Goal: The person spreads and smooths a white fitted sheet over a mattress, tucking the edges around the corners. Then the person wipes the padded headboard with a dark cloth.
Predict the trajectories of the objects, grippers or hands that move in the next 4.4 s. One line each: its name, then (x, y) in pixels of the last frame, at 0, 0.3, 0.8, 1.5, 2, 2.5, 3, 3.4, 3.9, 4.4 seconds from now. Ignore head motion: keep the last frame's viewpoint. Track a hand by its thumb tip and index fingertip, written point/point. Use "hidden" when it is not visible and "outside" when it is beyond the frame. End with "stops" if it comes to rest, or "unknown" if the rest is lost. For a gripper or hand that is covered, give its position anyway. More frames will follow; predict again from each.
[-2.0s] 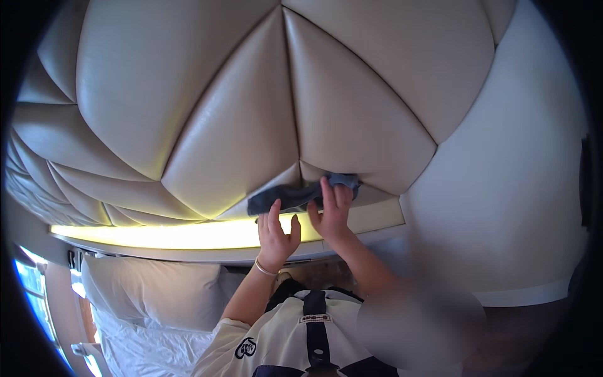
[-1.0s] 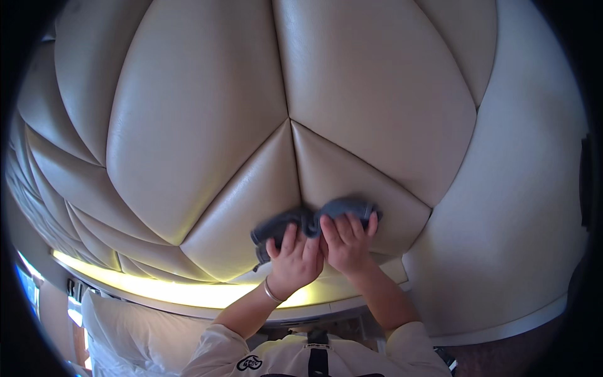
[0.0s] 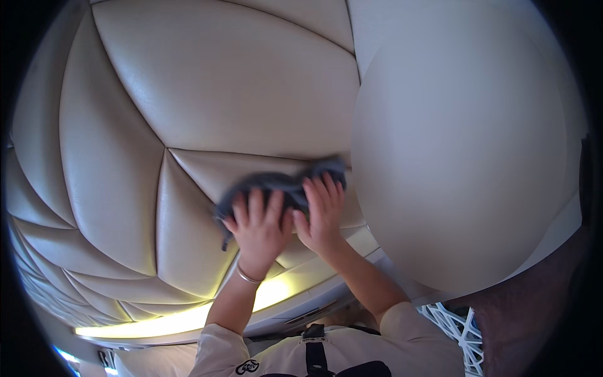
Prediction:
dark grey cleaning cloth: (285, 189) (295, 182) (335, 219) (225, 131) (247, 125) (291, 89) (322, 188) (256, 176) (203, 230) (183, 226)
left hand: (288, 212)/(274, 189) (306, 200)/(298, 176) (332, 235)/(340, 220) (241, 156)/(216, 130) (250, 154)/(236, 115) (315, 114)/(316, 76) (336, 207)/(341, 187) (273, 201)/(261, 171) (222, 251)/(197, 237) (207, 240)/(180, 234)
right hand: (294, 210)/(305, 181) (312, 201)/(326, 177) (339, 229)/(360, 213) (239, 150)/(230, 109) (273, 153)/(275, 119) (321, 117)/(336, 81) (332, 208)/(353, 186) (280, 200)/(283, 172) (219, 251)/(202, 230) (191, 232)/(176, 210)

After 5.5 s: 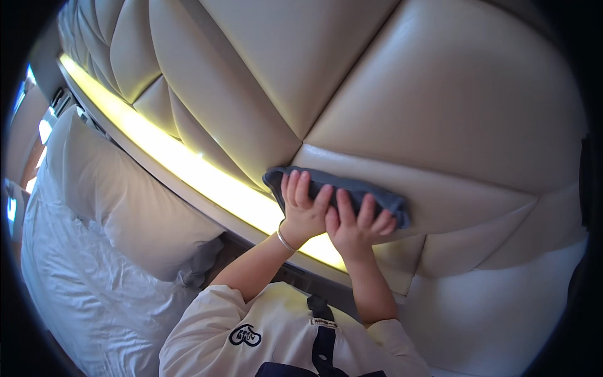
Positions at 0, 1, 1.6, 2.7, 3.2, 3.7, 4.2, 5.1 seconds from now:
dark grey cleaning cloth: (335, 193) (330, 225) (372, 227) (321, 229) (294, 223) (373, 264) (366, 265) (417, 323)
left hand: (336, 202)/(330, 185) (312, 244)/(328, 229) (359, 259)/(372, 234) (313, 244)/(327, 238) (291, 247)/(297, 233) (364, 289)/(373, 276) (352, 281)/(369, 263) (416, 309)/(424, 299)
right hand: (329, 208)/(338, 191) (315, 242)/(329, 229) (383, 233)/(406, 226) (330, 242)/(348, 237) (308, 240)/(314, 232) (386, 276)/(394, 270) (366, 282)/(382, 273) (402, 353)/(411, 346)

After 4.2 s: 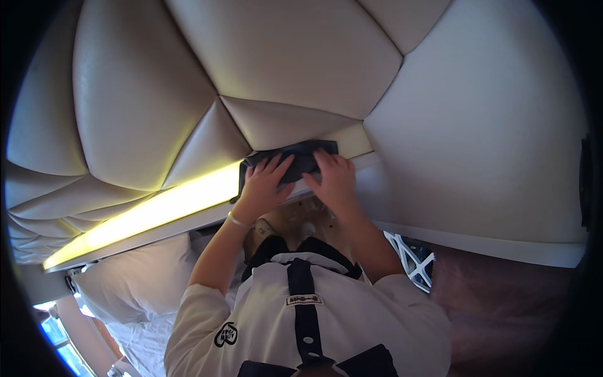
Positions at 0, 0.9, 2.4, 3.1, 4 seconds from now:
dark grey cleaning cloth: (290, 160) (400, 180) (389, 157) (401, 188) (489, 214)
left hand: (290, 187)/(290, 157) (388, 162)/(386, 145) (399, 153)/(377, 130) (415, 220)/(414, 187) (486, 220)/(501, 217)
right hand: (308, 175)/(318, 153) (412, 229)/(412, 216) (404, 207)/(420, 197) (423, 250)/(441, 236) (459, 290)/(476, 262)

